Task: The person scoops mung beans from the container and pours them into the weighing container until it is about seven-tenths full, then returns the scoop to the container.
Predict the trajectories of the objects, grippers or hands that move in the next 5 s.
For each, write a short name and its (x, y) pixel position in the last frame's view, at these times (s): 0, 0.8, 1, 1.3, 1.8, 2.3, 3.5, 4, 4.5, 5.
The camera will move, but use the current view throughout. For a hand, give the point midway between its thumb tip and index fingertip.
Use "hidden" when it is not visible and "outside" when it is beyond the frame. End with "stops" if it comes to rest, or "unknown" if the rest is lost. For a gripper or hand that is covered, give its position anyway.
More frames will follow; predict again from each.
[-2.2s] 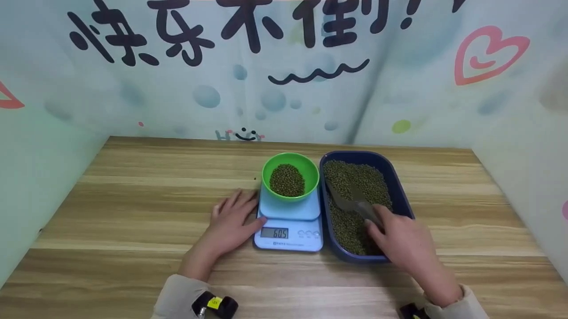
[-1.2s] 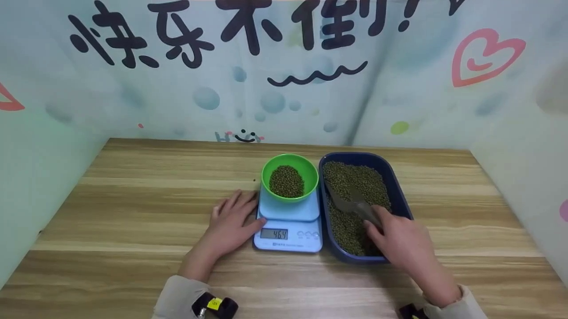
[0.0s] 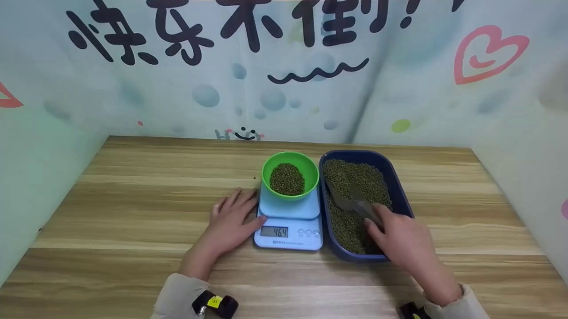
clear plastic scoop: (350, 196) (349, 197) (349, 196) (349, 196) (350, 196) (350, 196) (353, 193) (356, 191) (374, 174) (385, 163)
right hand: (367, 210) (367, 210) (367, 210) (367, 209) (368, 209) (368, 211) (371, 205) (378, 205) (396, 192) (403, 184)

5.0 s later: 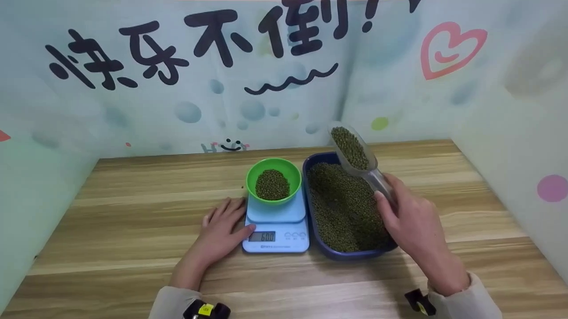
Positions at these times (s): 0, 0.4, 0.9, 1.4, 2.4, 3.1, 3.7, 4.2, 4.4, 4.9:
clear plastic scoop: (360, 161) (335, 171) (310, 172) (300, 173) (305, 164) (294, 162) (313, 165) (357, 175) (389, 179) (389, 205)
right hand: (379, 180) (360, 183) (338, 172) (326, 168) (334, 157) (318, 156) (343, 175) (392, 191) (421, 192) (422, 209)

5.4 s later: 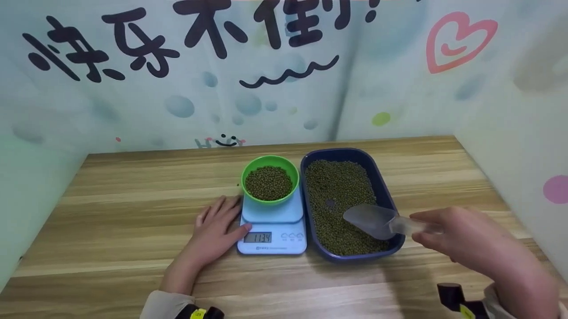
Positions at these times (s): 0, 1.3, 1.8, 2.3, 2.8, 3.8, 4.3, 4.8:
clear plastic scoop: (382, 222) (368, 215) (366, 215) (361, 214) stops
right hand: (408, 221) (391, 218) (388, 217) (384, 216) (383, 216) stops

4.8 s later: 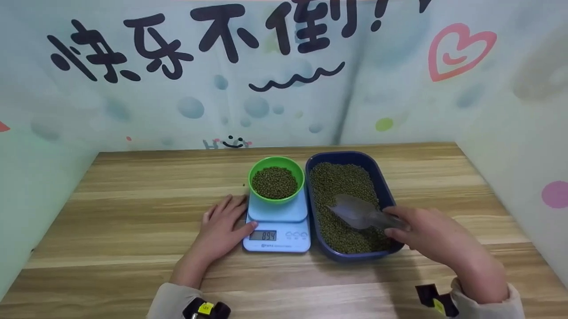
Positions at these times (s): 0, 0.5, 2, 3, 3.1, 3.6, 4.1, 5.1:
right hand: (382, 215) (382, 215) (374, 216) (373, 216) (372, 217) (372, 217) (372, 216) (371, 210)

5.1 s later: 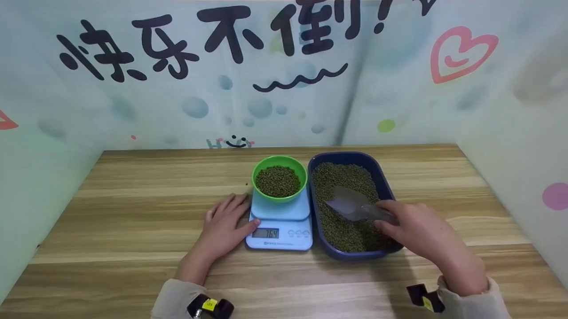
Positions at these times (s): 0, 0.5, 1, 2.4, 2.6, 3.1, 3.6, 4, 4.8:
clear plastic scoop: (357, 206) (348, 203) (342, 199) stops
right hand: (373, 209) (358, 207) (353, 201) (354, 220) stops

